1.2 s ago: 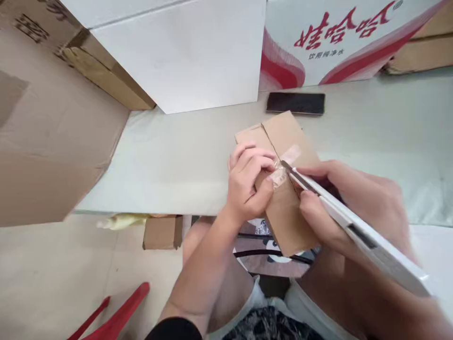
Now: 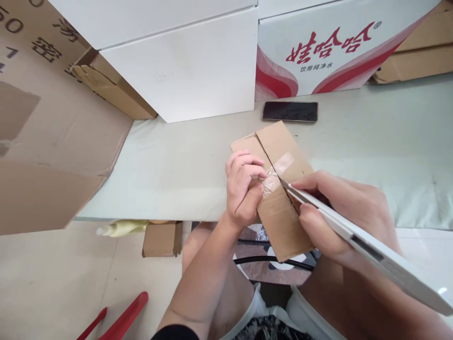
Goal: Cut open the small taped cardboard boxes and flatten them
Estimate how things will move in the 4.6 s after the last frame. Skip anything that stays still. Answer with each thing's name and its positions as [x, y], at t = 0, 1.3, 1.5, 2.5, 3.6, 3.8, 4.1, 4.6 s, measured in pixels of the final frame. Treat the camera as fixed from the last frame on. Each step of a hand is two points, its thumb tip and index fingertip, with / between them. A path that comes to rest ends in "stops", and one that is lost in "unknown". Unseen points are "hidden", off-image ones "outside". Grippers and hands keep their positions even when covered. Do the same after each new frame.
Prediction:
small brown cardboard box: [277, 187] [270, 171] [275, 166] [286, 172] [256, 166] [253, 166] [252, 163] [257, 150]
white utility knife: [361, 243] [319, 158] [319, 158] [319, 158] [319, 158] [319, 158] [319, 158] hidden
left hand: [260, 183]/[266, 182] [241, 172]/[242, 165] [247, 173]/[249, 155] [248, 191]/[255, 175] [221, 168]/[201, 158] [210, 156]/[194, 151] [211, 151]/[198, 148] [214, 177]/[202, 143]

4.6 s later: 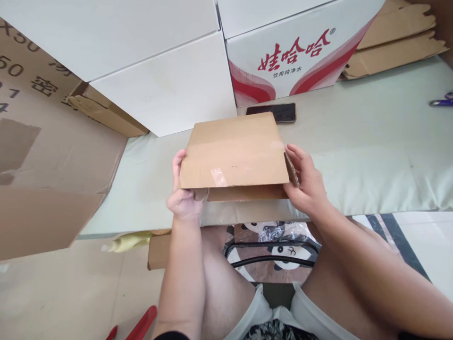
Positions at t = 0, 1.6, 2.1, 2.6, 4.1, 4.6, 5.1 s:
small brown cardboard box: [235, 156] [238, 178] [226, 173] [224, 171] [241, 200] [243, 163] [243, 144]
right hand: [278, 178]/[282, 144] [290, 188]/[284, 151] [281, 185]/[276, 152] [288, 179]/[284, 154] [304, 158]/[307, 145] [294, 162]/[298, 152] [315, 172]/[294, 166]

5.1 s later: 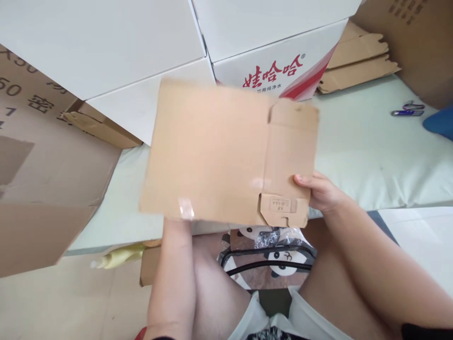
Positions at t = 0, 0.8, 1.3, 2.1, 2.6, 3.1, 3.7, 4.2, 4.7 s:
small brown cardboard box: [230, 154] outside [345, 63] stops
small brown cardboard box: [101, 127] [101, 127] [101, 127] [101, 152] [112, 167] [98, 160] [84, 173] [144, 212] [183, 192]
right hand: [292, 177]/[277, 172] [400, 75]/[418, 77] [279, 137]/[278, 135] [84, 169]/[76, 172] [145, 172]/[138, 180] [184, 164]/[175, 160] [133, 162]/[131, 164] [225, 207]/[211, 220] [230, 208]/[218, 208]

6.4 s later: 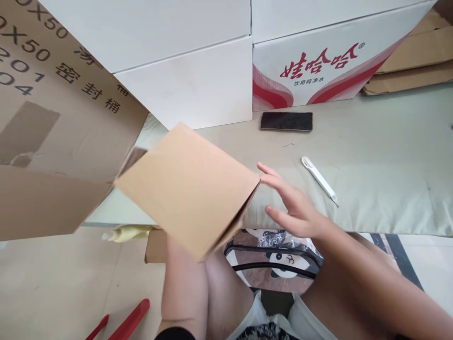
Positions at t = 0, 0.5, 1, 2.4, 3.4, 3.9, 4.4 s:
small brown cardboard box: [243, 178] [262, 169] [267, 168] [275, 172] [265, 172] [270, 171] [275, 171]
white utility knife: [319, 180] [319, 180] hidden hidden [326, 193] [340, 203] [416, 130]
right hand: [264, 210]/[253, 176] [294, 170]/[272, 145] [282, 166]/[278, 154] unknown

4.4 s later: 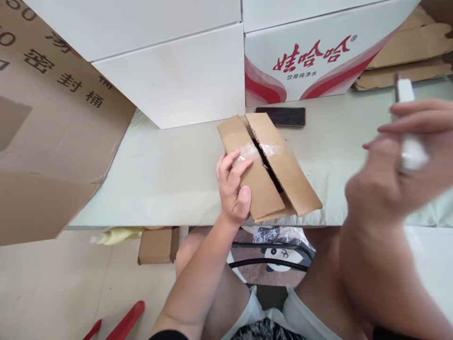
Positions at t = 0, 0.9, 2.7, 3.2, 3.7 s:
small brown cardboard box: [268, 167] [270, 157] [255, 155] [259, 156] [253, 167]
white utility knife: [407, 123] [330, 152] stops
left hand: [248, 189]/[253, 162] [240, 194]/[227, 164] [220, 154]/[212, 153] [235, 174]/[194, 152] [191, 178]/[182, 171]
right hand: [343, 149]/[324, 148] [292, 175]/[286, 146] [231, 230]/[217, 227] [240, 226]/[229, 216] [451, 159]/[438, 138]

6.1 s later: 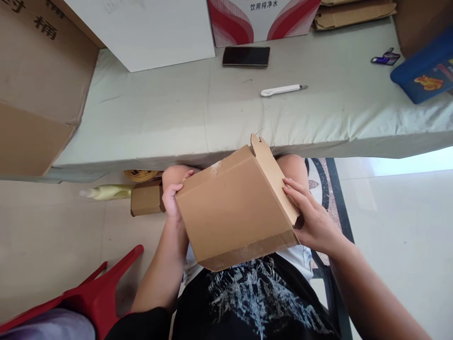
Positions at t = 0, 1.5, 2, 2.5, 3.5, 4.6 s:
small brown cardboard box: [237, 208] [249, 182] [217, 189] [243, 209] hidden hidden
left hand: [182, 182]/[192, 173] [182, 183]/[194, 169] [153, 184]/[167, 164] [181, 164]/[196, 148] [216, 106]/[228, 109] [133, 105]/[146, 109]
right hand: [284, 217]/[280, 188] [250, 216]/[251, 221] [289, 214]/[285, 207] [297, 201]/[285, 202] unknown

